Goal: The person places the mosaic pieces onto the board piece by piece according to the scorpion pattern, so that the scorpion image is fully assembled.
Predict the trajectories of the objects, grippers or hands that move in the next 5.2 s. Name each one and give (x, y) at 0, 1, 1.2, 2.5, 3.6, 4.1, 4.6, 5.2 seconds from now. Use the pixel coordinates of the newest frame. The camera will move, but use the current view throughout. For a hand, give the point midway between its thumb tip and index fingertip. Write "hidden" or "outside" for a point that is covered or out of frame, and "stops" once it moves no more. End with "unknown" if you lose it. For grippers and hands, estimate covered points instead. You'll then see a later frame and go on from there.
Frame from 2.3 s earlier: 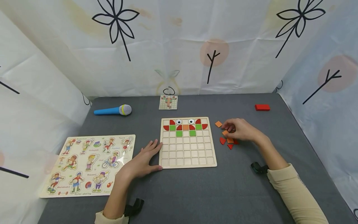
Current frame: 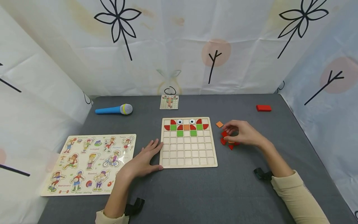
red quarter-circle mosaic piece: (225, 134) (195, 139) stops
red quarter-circle mosaic piece: (223, 141) (223, 141) (223, 141) (223, 141) (214, 137) (197, 138) (185, 139) (180, 139)
right hand: (224, 135) (194, 141) (193, 142) (219, 141) (213, 140) (196, 141) (182, 141) (179, 142)

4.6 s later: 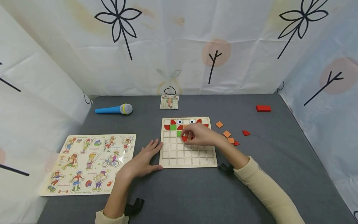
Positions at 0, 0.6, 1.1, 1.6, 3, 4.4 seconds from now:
orange square mosaic piece: (219, 124) (219, 124) (219, 124) (219, 124) (219, 124) (189, 133)
right hand: (182, 141) (179, 141) (179, 141) (187, 137) (218, 124) (187, 135)

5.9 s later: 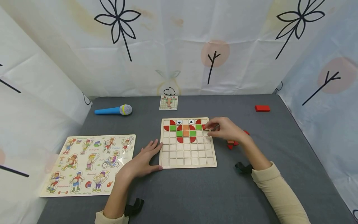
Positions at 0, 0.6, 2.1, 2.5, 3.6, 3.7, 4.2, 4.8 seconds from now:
orange square mosaic piece: hidden (226, 133) (190, 139) (187, 139) stops
right hand: (207, 132) (224, 133) (189, 140) (185, 141) (203, 139) (208, 138) (227, 141) (226, 140)

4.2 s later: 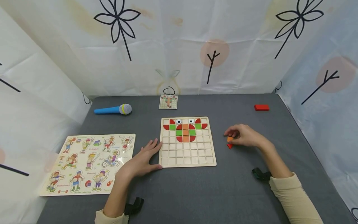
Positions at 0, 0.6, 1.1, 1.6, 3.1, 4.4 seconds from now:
orange square mosaic piece: (230, 139) (225, 137) (206, 140) (190, 143) (186, 146) (186, 146)
right hand: (227, 140) (225, 139) (205, 142) (187, 146) (196, 145) (233, 143)

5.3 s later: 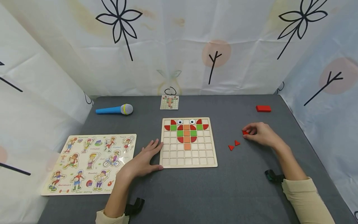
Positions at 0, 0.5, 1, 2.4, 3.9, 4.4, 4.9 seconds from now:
red quarter-circle mosaic piece: (245, 133) (239, 134) (219, 142) (188, 154) stops
right hand: (243, 135) (238, 137) (220, 143) (185, 157) (217, 149) (229, 149) (228, 149)

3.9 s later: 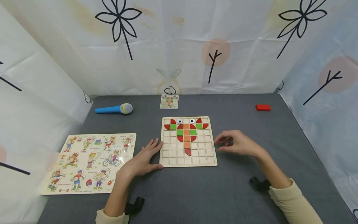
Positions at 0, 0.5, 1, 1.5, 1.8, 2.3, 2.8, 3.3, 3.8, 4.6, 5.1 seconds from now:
red triangle mosaic piece: (231, 146) (231, 146) (230, 145) (223, 144) (212, 145) (197, 151) (195, 154) stops
red triangle mosaic piece: (237, 142) (237, 142) (237, 142) (237, 142) (237, 142) (237, 142) (237, 142) (237, 142) (236, 142) (236, 142) (227, 144)
right hand: (217, 148) (229, 148) (228, 148) (221, 146) (211, 148) (196, 153) (194, 155) (201, 153) (222, 146) (234, 145) (226, 147)

